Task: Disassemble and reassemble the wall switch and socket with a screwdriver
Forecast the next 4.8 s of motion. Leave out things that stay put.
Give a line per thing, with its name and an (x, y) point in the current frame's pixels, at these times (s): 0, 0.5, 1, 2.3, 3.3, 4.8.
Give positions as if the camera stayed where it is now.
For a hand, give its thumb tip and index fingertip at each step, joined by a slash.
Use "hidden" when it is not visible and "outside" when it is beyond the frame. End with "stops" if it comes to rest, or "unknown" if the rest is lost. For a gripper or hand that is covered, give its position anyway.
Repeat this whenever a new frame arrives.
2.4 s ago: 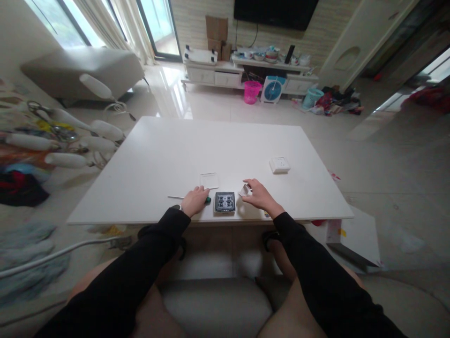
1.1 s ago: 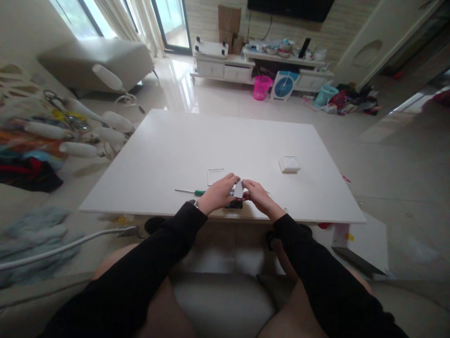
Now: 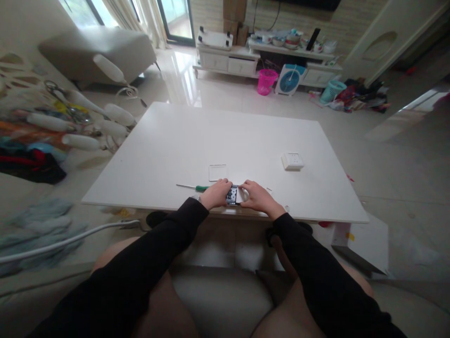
square wall switch body with dark mechanism: (234, 196) (234, 196) (236, 197) (236, 197) (234, 195) (245, 198)
white switch rocker button: (240, 194) (238, 194) (238, 195) (238, 195) (238, 193) (249, 198)
white switch rocker button: hidden hidden hidden hidden (257, 189) (242, 181)
left hand: (227, 205)/(230, 192) (228, 204)/(232, 191) (235, 201)/(234, 192) (234, 202)/(235, 193) (225, 205)/(229, 190) (245, 182)/(242, 184)
right hand: (241, 203)/(238, 192) (239, 202)/(236, 193) (240, 201)/(236, 193) (240, 201)/(236, 192) (257, 197)/(256, 182) (244, 191)/(242, 175)

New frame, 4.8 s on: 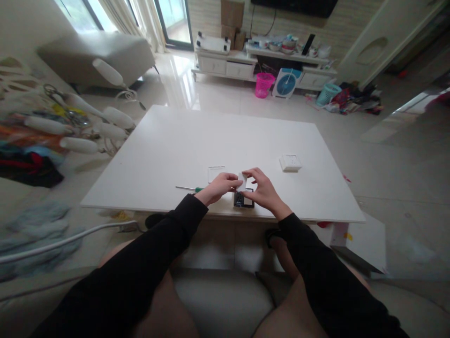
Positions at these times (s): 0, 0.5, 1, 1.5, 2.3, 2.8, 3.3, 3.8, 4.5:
white switch rocker button: (241, 182) (241, 193) stops
white square switch cover frame: (217, 174) (217, 174) (217, 174) (217, 174) (217, 174) (217, 174) (217, 174) (223, 175) (249, 172)
left hand: (244, 183)/(240, 185) (236, 203)/(239, 186) (239, 204)/(238, 193) (238, 203)/(237, 195) (230, 198)/(232, 186) (241, 198)/(239, 187) (237, 192)/(235, 186) (223, 187)/(224, 185) (238, 174)/(237, 165)
right hand: (243, 192)/(241, 176) (243, 203)/(242, 191) (240, 204)/(241, 190) (241, 203)/(243, 195) (249, 203)/(248, 189) (249, 198)/(251, 187) (248, 197)/(251, 186) (255, 186)/(258, 180) (256, 173)/(260, 169)

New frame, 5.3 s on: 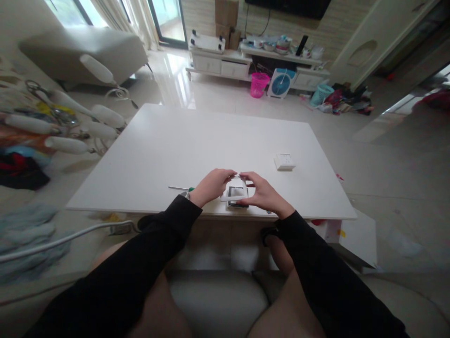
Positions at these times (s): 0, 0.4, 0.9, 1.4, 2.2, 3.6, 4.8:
square wall switch body with dark mechanism: (237, 197) (237, 197) (239, 199) (238, 199) (237, 200) (233, 195) (233, 182)
white square switch cover frame: (235, 189) (238, 195) (239, 196) (238, 197) (237, 198) (234, 193) (233, 179)
left hand: (229, 179)/(237, 176) (236, 208)/(240, 189) (232, 208)/(237, 193) (232, 210)/(233, 196) (234, 211)/(234, 197) (222, 182)/(222, 180) (241, 178)/(244, 177)
right hand: (237, 202)/(236, 177) (244, 206)/(240, 188) (244, 208)/(243, 192) (244, 210)/(242, 194) (242, 211)/(240, 197) (239, 205)/(229, 183) (229, 200)/(236, 165)

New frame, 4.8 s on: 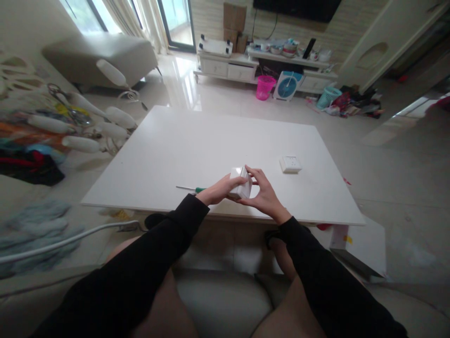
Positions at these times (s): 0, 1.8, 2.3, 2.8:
square wall switch body with dark mechanism: (240, 183) (239, 177) (291, 182) (294, 183)
white square switch cover frame: (240, 180) (238, 174) (291, 179) (295, 180)
left hand: (248, 180)/(251, 178) (248, 173)/(236, 163) (246, 182)/(241, 169) (243, 189)/(243, 181)
right hand: (236, 200)/(243, 166) (240, 184)/(246, 174) (284, 184)/(301, 177) (287, 182)/(303, 176)

